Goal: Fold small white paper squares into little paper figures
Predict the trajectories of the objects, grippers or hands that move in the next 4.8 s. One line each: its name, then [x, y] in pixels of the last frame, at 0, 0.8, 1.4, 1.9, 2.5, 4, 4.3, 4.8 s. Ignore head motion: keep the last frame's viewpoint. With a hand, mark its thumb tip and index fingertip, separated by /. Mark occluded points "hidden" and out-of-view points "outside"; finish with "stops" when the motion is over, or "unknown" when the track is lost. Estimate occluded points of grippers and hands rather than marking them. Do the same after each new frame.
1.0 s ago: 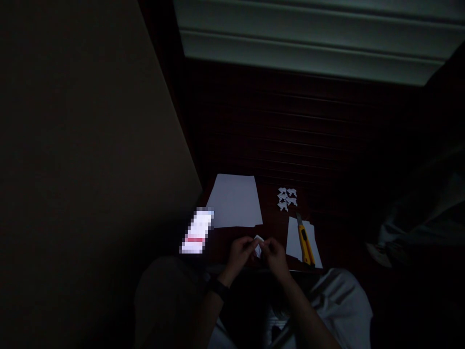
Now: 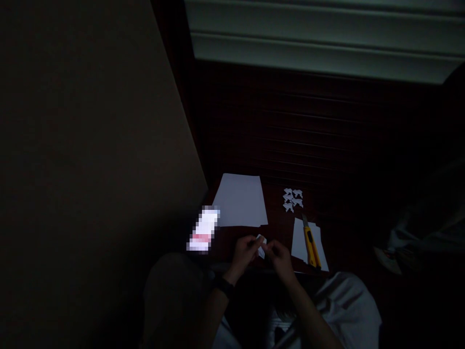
right hand: [267, 246]/[267, 253] [268, 243]/[265, 250] [265, 245]/[263, 249] [275, 240]/[271, 236] [269, 251]/[264, 242] [267, 247]/[263, 246] stops

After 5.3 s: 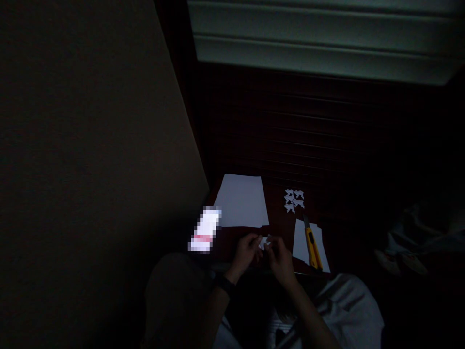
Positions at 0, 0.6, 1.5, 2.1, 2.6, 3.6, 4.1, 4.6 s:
left hand: [262, 237]/[263, 242] [264, 241]/[264, 245] [268, 246]/[264, 250] [266, 243]/[265, 244] [262, 238]/[263, 236] stops
right hand: [271, 245]/[269, 242] [273, 243]/[273, 241] [269, 236]/[270, 244] [269, 239]/[268, 242] [271, 239]/[268, 239] [270, 255]/[263, 244] [267, 254]/[264, 246] [267, 248]/[267, 247]

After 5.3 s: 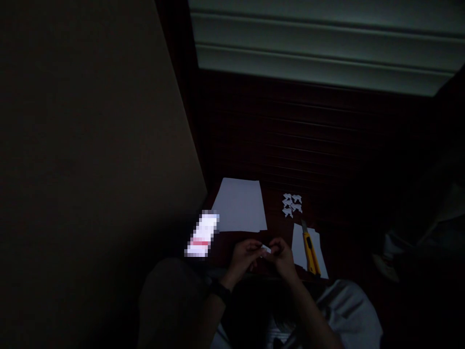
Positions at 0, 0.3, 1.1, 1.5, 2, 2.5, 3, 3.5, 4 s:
right hand: [265, 253]/[272, 246] [265, 255]/[272, 248] [265, 257]/[267, 243] [268, 253]/[268, 246] [271, 248]/[269, 248] [269, 253]/[269, 249] [271, 251]/[273, 244] [275, 251]/[269, 247] [270, 255]/[268, 249]

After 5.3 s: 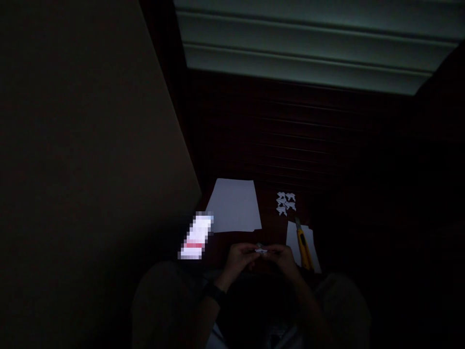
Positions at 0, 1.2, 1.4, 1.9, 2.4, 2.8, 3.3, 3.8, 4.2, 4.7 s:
left hand: [259, 253]/[259, 249] [256, 249]/[258, 245] [257, 248]/[256, 239] [258, 250]/[260, 250] [258, 252]/[258, 252] [258, 253]/[258, 254] [258, 251]/[260, 255] [257, 251]/[258, 255] stops

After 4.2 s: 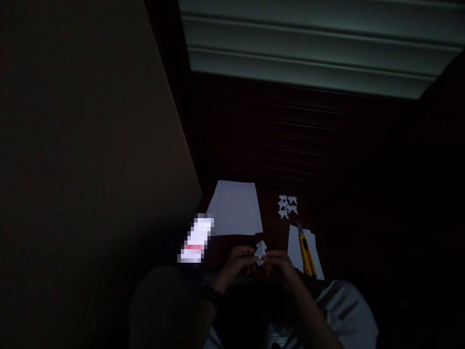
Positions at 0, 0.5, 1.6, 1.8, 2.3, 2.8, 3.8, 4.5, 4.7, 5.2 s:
left hand: [258, 257]/[259, 259] [256, 254]/[257, 258] [256, 253]/[257, 251] [256, 253]/[256, 250] [258, 256]/[256, 252] [257, 258]/[255, 254] [255, 252]/[252, 249] [255, 252]/[258, 246] [257, 256]/[260, 248] [261, 254]/[262, 247]
right hand: [265, 259]/[262, 261] [264, 256]/[260, 252] [264, 255]/[261, 249] [263, 255]/[260, 250] [264, 257]/[261, 261] [263, 258]/[261, 263] [267, 255]/[264, 244] [263, 260]/[260, 248] [264, 256]/[262, 250] [267, 252]/[265, 247]

